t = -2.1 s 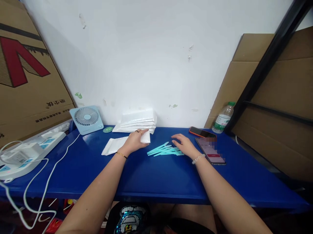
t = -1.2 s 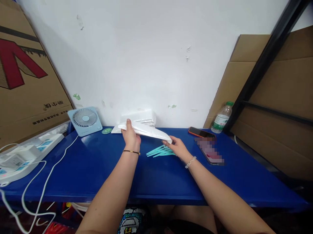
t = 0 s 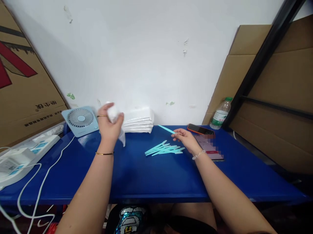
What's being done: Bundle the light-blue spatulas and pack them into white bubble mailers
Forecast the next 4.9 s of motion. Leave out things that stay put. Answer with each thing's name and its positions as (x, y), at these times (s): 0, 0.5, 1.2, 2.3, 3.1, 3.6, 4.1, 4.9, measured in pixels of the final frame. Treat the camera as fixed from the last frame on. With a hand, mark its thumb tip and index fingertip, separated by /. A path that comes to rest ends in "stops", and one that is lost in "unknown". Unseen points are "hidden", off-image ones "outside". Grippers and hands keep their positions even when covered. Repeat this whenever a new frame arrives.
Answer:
white bubble mailer: (117, 124) (114, 154) (111, 154) stops
left hand: (123, 115)/(113, 105) (151, 149)/(152, 134) (153, 141)/(153, 142) (156, 142)/(157, 142) (164, 141)/(166, 140) unknown
right hand: (174, 134)/(174, 133) (172, 136)/(172, 137) (170, 139)/(170, 138) (164, 139)/(165, 141) (165, 145)/(165, 145) (167, 141)/(169, 142) (172, 138)/(174, 138) (173, 144)/(174, 142)

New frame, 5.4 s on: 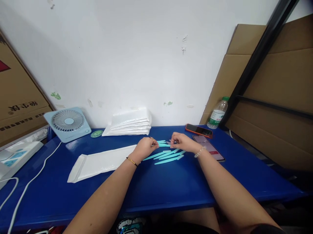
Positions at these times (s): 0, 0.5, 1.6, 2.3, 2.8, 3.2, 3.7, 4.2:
bunch of light-blue spatulas: (166, 155) (164, 153) (161, 146) (161, 145) (161, 147) (160, 145) stops
left hand: (158, 146)/(157, 148) (159, 153)/(156, 151) (154, 145)/(154, 146) (157, 147)/(156, 149) (163, 151)/(162, 149) (157, 144)/(156, 149) stops
right hand: (171, 146)/(173, 146) (167, 152)/(168, 151) (175, 144)/(176, 144) (175, 146)/(176, 147) (177, 158)/(178, 156) (176, 141)/(176, 142) (174, 134)/(173, 136) (172, 136)/(171, 138)

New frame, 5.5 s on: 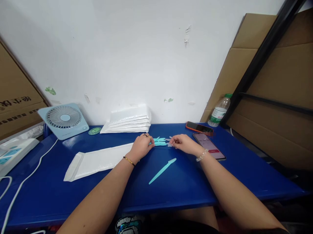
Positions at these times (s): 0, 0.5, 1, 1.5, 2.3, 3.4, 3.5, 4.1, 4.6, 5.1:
bunch of light-blue spatulas: (159, 142) (160, 142) (159, 144) (159, 145) (160, 146) (162, 158) stops
left hand: (154, 145)/(153, 144) (156, 145)/(155, 145) (156, 146)/(153, 143) (151, 142)/(151, 144) (154, 142)/(154, 145) (154, 146)/(153, 146) (155, 145)/(153, 145) (161, 151)/(159, 152) (154, 146)/(153, 146) (155, 146)/(153, 147)
right hand: (175, 145)/(171, 146) (171, 145)/(168, 146) (175, 143)/(172, 144) (174, 139)/(171, 141) (170, 142)/(168, 142) (173, 146)/(171, 147) (173, 146)/(171, 147) (171, 151)/(169, 151) (180, 145)/(177, 145) (172, 145)/(172, 145)

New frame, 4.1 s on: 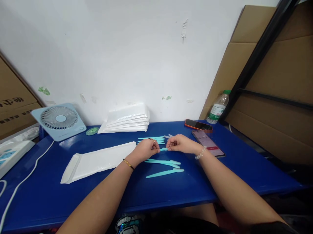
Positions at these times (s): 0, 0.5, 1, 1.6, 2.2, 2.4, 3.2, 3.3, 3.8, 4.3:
left hand: (160, 150)/(158, 151) (152, 145)/(151, 145) (153, 145)/(151, 146) (158, 149)/(156, 150) (151, 142)/(149, 142) (151, 143)/(149, 143) (155, 146)/(153, 147) (156, 147)/(153, 148) (150, 141)/(149, 141) (151, 141)/(149, 142)
right hand: (169, 149)/(168, 150) (179, 143)/(176, 143) (171, 143)/(171, 144) (167, 147)/(167, 147) (172, 140)/(171, 141) (171, 139)/(170, 141) (167, 144)/(166, 145) (168, 144)/(168, 145) (169, 138)/(170, 139) (168, 140)/(169, 140)

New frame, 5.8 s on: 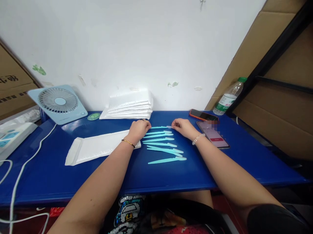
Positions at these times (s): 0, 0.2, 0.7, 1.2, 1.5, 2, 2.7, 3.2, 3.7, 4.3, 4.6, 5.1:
white bubble mailer: (103, 146) (103, 146) (103, 146) (103, 146) (103, 146) (103, 146) (103, 146) (103, 146) (102, 149) (142, 136) (152, 151) (157, 137)
bunch of light-blue spatulas: (162, 144) (162, 144) (163, 144) (162, 144) (162, 144) (166, 144) (173, 154) (186, 149) (185, 139) (180, 131) (185, 131) (224, 116)
left hand: (149, 126)/(149, 128) (150, 127)/(151, 130) (157, 134)/(155, 129) (158, 133)/(155, 129) (160, 135)/(156, 129) (164, 161)/(164, 133) (173, 160)/(168, 155) (190, 178)/(189, 153) (125, 144)/(122, 133) (125, 121)/(108, 114) (158, 166)/(164, 127) (160, 145)/(162, 128)
right hand: (174, 127)/(173, 128) (171, 128)/(170, 129) (170, 133)/(169, 129) (170, 141)/(166, 128) (172, 151)/(163, 131) (173, 155)/(164, 129) (180, 161)/(176, 158) (175, 154)/(173, 159) (175, 142)/(171, 140) (166, 140)/(176, 141) (177, 142)/(184, 141) (211, 111)/(205, 118)

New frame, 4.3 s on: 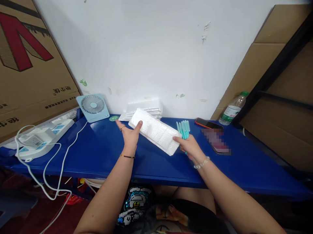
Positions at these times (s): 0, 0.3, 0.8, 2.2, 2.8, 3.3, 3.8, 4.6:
white bubble mailer: (155, 131) (161, 143) (166, 135) (176, 132) (183, 118) stops
bunch of light-blue spatulas: (184, 133) (189, 133) (219, 121) hidden hidden hidden hidden hidden
white bubble mailer: (144, 105) (144, 105) (144, 105) (144, 105) (144, 105) (144, 105) (142, 105) (150, 121)
left hand: (141, 121)/(129, 115) (164, 159)/(171, 128) (167, 143)/(169, 130) (177, 123)/(178, 121) (146, 118)/(147, 115) unknown
right hand: (173, 138)/(181, 140) (181, 141)/(187, 141) (208, 117)/(204, 122) (180, 115)/(179, 110) (196, 115)/(196, 116) (159, 111)/(158, 103) (162, 104)/(158, 102) (172, 150)/(171, 128)

